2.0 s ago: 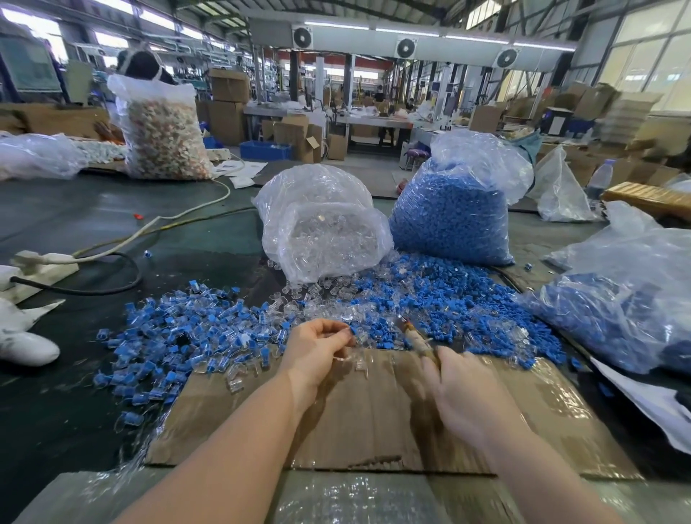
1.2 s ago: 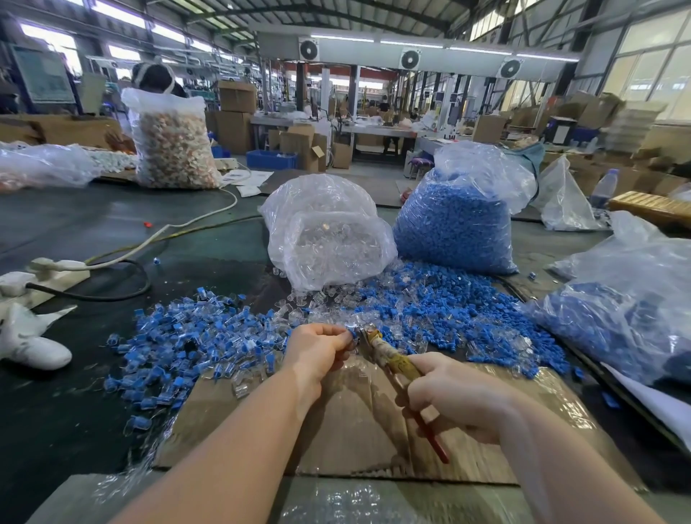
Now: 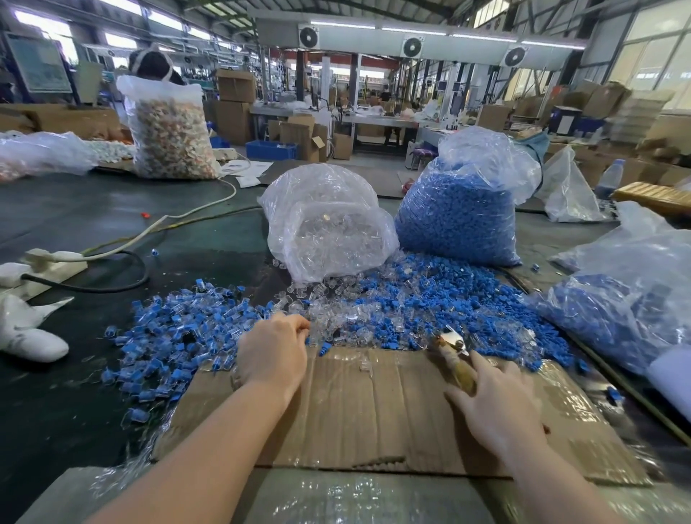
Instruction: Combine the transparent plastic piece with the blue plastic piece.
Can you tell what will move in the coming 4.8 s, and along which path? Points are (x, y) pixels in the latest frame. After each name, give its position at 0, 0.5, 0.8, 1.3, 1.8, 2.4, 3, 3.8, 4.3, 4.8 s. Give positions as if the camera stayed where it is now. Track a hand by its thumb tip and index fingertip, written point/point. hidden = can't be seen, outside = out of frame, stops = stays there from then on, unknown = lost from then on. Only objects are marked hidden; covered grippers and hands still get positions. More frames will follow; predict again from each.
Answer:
pliers with red and yellow handles: (459, 370) (463, 368) (486, 384) stops
blue plastic piece: hidden hidden hidden hidden hidden hidden (383, 349) (376, 356) (374, 362) (373, 362)
left hand: (305, 319)/(309, 315) (320, 328)/(322, 314) (372, 349)/(373, 339) (385, 366)/(383, 345) (372, 357)/(376, 344) (366, 354)/(369, 350) (365, 356)/(369, 354) (365, 352)/(368, 351) (368, 360)/(374, 356) (365, 355)/(373, 354)
right hand: (439, 378)/(469, 349) (438, 369)/(469, 342) (422, 354)/(404, 335) (393, 336)/(387, 333) (395, 338)/(392, 331) (399, 333)/(394, 331) (391, 345)/(388, 350) (378, 359)/(382, 362) (372, 361)/(378, 367) (365, 364)/(373, 352)

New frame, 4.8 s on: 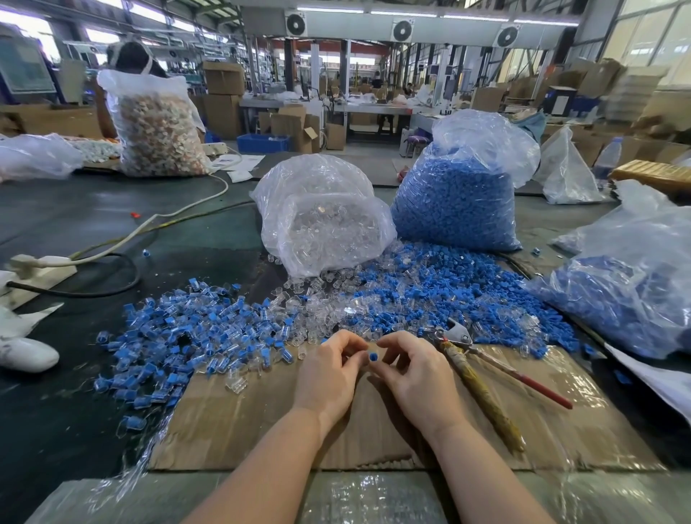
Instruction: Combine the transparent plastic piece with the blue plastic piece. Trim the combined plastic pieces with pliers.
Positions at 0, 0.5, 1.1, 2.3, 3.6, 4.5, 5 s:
pliers with red and yellow handles: (491, 378) (491, 378) (491, 378) (491, 378) (491, 378) (460, 350) (394, 360)
transparent plastic piece: (365, 353) (365, 355) (365, 356) (365, 355) (366, 356) (363, 339) (347, 320)
blue plastic piece: (374, 357) (373, 357) (372, 359) (372, 357) (374, 358) (366, 340) (351, 321)
left hand: (365, 350)/(373, 349) (367, 351)/(376, 347) (367, 353)/(375, 348) (367, 355)/(374, 347) (368, 355)/(376, 348) (362, 340)/(364, 334) (345, 320)/(348, 318)
right hand: (365, 359)/(373, 346) (367, 361)/(374, 361) (364, 365)/(361, 349) (365, 362)/(363, 348) (362, 364)/(364, 352) (452, 352)/(465, 363) (390, 384)/(391, 386)

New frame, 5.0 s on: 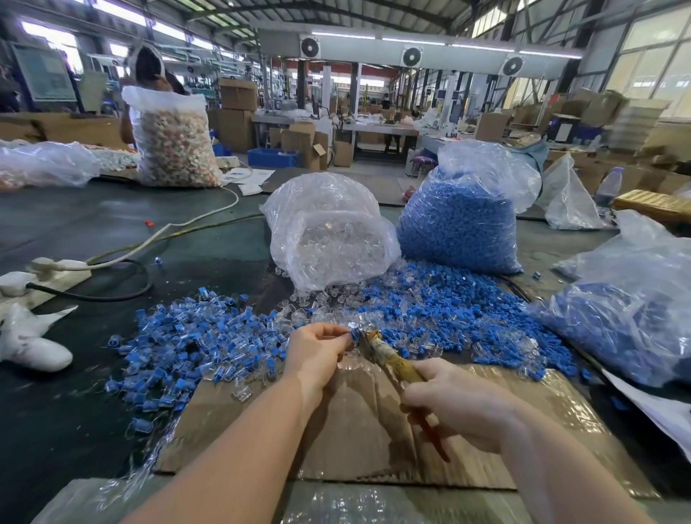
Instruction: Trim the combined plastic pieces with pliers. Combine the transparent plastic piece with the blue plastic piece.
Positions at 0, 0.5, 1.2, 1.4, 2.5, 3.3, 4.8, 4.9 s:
pliers with red and yellow handles: (397, 374) (396, 375) (403, 378) (446, 372) (504, 396) stops
handful of blue and clear plastic pieces: hidden hidden hidden hidden (376, 330) (377, 329) (385, 367) (386, 366)
left hand: (350, 334)/(354, 332) (345, 332)/(347, 330) (346, 335)/(348, 331) (305, 319)/(311, 316) (343, 343)/(335, 310) (379, 343)/(347, 299) (391, 373)/(379, 335) (388, 370)/(377, 333)
right hand: (392, 398)/(393, 399) (412, 409)/(390, 398) (405, 419)/(380, 386) (434, 394)/(441, 360) (413, 370)/(415, 345) (403, 345)/(405, 307) (409, 384)/(395, 344) (409, 382)/(397, 345)

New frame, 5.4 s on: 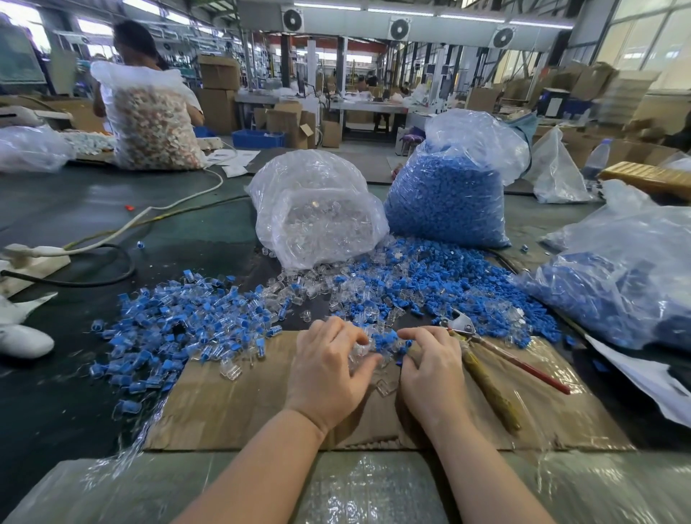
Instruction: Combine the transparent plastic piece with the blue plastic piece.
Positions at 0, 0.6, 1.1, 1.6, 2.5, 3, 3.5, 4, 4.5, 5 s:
transparent plastic piece: hidden hidden hidden hidden hidden (357, 339) (355, 339) (343, 328) (349, 333) (372, 346)
blue plastic piece: hidden hidden hidden hidden hidden (399, 346) (398, 345) (422, 328) (407, 353) (388, 347)
left hand: (382, 354)/(366, 346) (378, 356)/(380, 347) (373, 361)/(376, 354) (361, 345)/(367, 339) (364, 349)/(378, 335) (356, 340)/(361, 339) (354, 337)/(358, 334) (342, 326)/(349, 328) (346, 332)/(353, 336) (368, 343)/(375, 344)
right hand: (410, 350)/(397, 331) (400, 349)/(402, 334) (413, 354)/(398, 346) (411, 350)/(396, 347) (402, 356)/(388, 338) (393, 350)/(400, 349) (392, 344)/(398, 346) (410, 331)/(417, 334) (394, 358)/(399, 353) (387, 349)/(385, 347)

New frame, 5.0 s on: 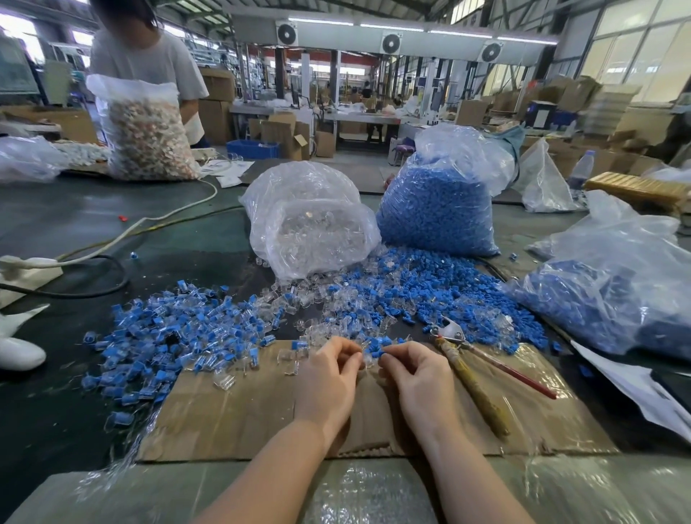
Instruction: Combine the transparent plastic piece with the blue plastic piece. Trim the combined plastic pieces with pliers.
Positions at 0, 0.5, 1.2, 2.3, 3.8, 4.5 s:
pliers with red and yellow handles: (479, 373) (479, 373) (479, 373) (479, 373) (381, 351) (381, 354)
transparent plastic piece: (364, 354) (363, 358) (362, 359) (362, 361) (342, 318) (338, 318)
blue plastic piece: (380, 354) (374, 358) (369, 359) (368, 363) (346, 318) (341, 317)
left hand: (360, 352)/(367, 352) (359, 356)/(365, 356) (359, 359)/(364, 357) (362, 360)/(368, 359) (335, 316)/(338, 317) (329, 319)/(332, 319)
right hand: (379, 357)/(377, 355) (377, 359)/(374, 361) (373, 361)/(373, 367) (363, 369)/(358, 355) (381, 343)/(383, 365) (399, 389)/(383, 376)

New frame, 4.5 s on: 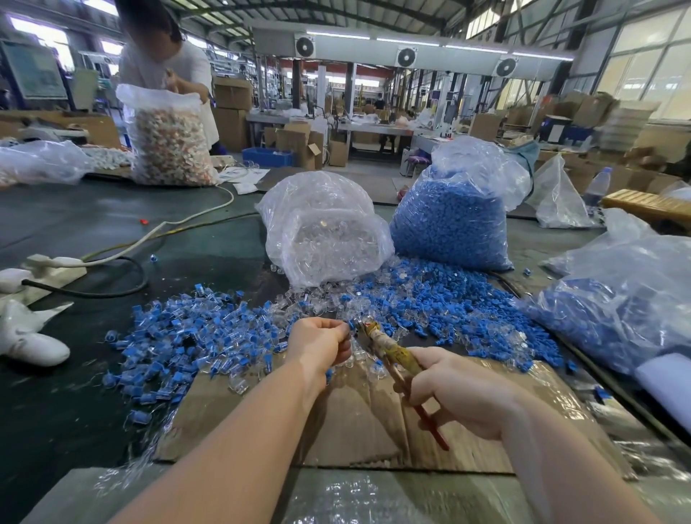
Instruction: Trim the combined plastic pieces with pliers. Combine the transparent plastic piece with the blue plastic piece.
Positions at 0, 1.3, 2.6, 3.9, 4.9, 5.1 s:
pliers with red and yellow handles: (396, 365) (401, 366) (466, 376) stops
transparent plastic piece: (352, 327) (333, 322) hidden hidden hidden hidden
blue plastic piece: hidden hidden (388, 355) (382, 360) (374, 366) (375, 368)
left hand: (343, 328)/(347, 328) (332, 320)/(336, 318) (382, 372)/(384, 350) (365, 359)/(370, 356) (364, 363)/(373, 365) (364, 363)/(375, 362)
right hand: (412, 401)/(396, 387) (406, 415)/(372, 365) (386, 360)/(386, 353) (386, 360)/(387, 366) (371, 370)/(376, 364) (372, 374)/(366, 356)

